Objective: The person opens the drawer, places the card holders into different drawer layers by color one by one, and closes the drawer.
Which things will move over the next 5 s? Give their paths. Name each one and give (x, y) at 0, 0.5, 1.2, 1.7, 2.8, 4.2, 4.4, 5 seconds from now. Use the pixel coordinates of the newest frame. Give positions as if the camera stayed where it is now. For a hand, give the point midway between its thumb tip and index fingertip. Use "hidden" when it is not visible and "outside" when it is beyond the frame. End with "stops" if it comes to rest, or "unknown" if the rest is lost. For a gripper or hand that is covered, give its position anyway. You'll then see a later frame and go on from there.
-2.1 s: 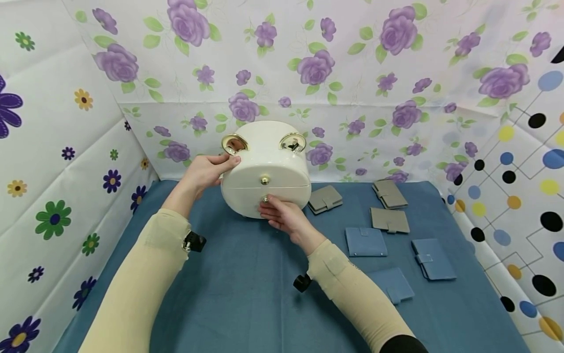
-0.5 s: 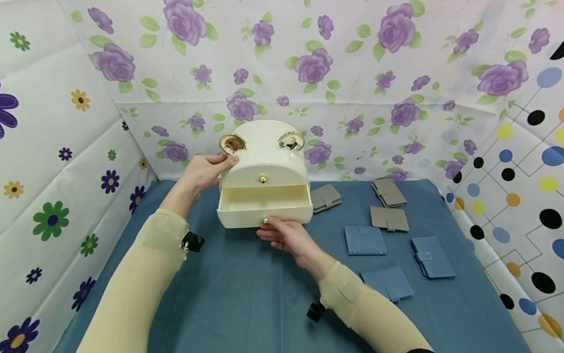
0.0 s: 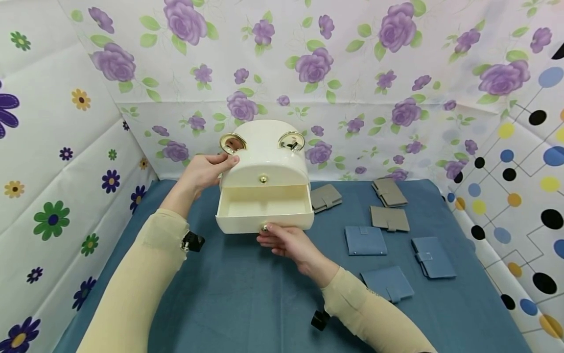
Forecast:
blue card holder: (388, 283) (388, 283) (388, 283) (388, 283) (388, 283) (377, 286) stops
right hand: (261, 228) (261, 231) (265, 236) (290, 246) (360, 273) (370, 281) stops

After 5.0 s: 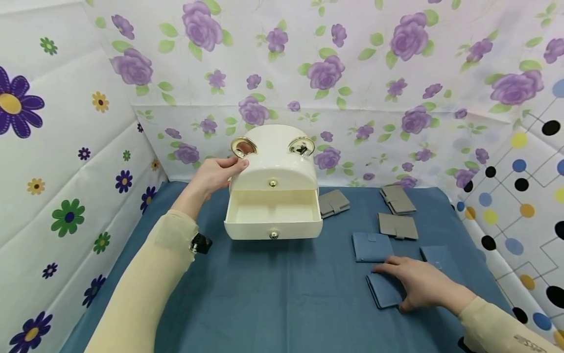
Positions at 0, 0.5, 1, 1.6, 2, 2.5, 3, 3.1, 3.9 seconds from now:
blue card holder: (388, 290) (388, 291) (385, 287) (380, 280) (377, 274) (375, 260) (373, 256) (373, 254) (357, 234)
right hand: (378, 288) (377, 288) (375, 284) (369, 278) (367, 271) (364, 258) (363, 254) (361, 252) (346, 234)

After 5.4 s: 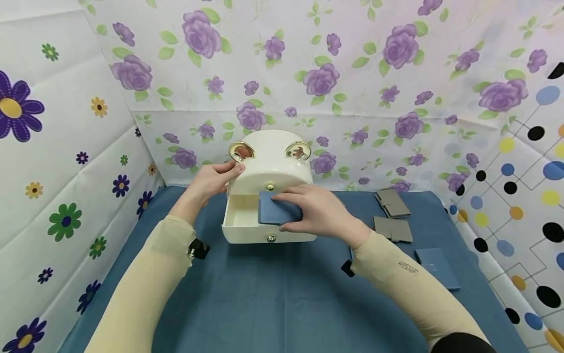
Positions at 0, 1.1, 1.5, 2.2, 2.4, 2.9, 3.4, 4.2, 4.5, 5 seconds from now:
blue card holder: (279, 208) (245, 210) (245, 210) (253, 219) stops
right hand: (273, 214) (242, 216) (240, 216) (240, 220) (240, 220) (241, 220) (242, 221) (256, 222) (265, 222) (275, 221)

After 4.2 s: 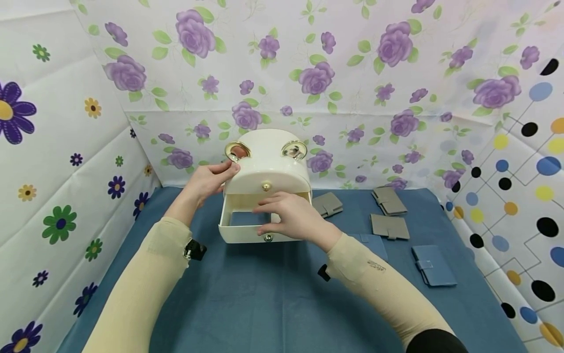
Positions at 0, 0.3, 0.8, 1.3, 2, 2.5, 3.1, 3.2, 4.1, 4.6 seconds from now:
right hand: (253, 222) (261, 221) (272, 221) (281, 218) (299, 208) (314, 203) (324, 204) (327, 205) (343, 214) (350, 217)

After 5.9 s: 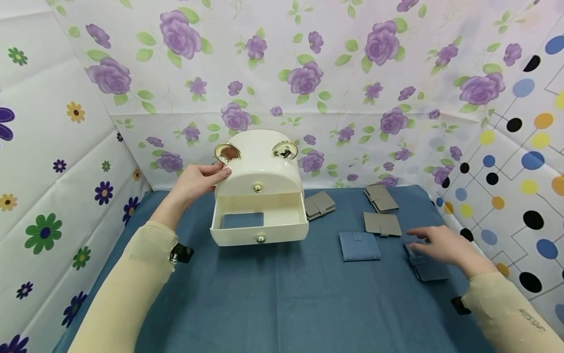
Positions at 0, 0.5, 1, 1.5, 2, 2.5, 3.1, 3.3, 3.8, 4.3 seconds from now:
blue card holder: (427, 265) (427, 265) (428, 259) (427, 258) (427, 261) (423, 261) (415, 257) (415, 257) (414, 255) (411, 252)
right hand: (400, 238) (417, 247) (417, 253) (411, 259) stops

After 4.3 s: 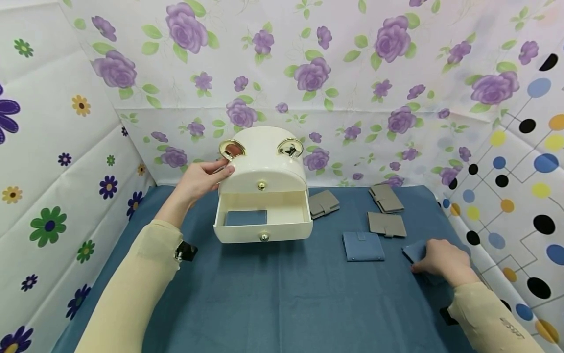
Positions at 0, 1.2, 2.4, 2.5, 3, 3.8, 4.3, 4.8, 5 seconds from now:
blue card holder: (421, 256) (410, 242) (381, 219) (379, 218) (372, 215) (353, 213) (339, 210) (323, 207) (316, 206)
right hand: (413, 261) (406, 243) (379, 220) (377, 219) (369, 216) (350, 215) (337, 212) (321, 209) (315, 208)

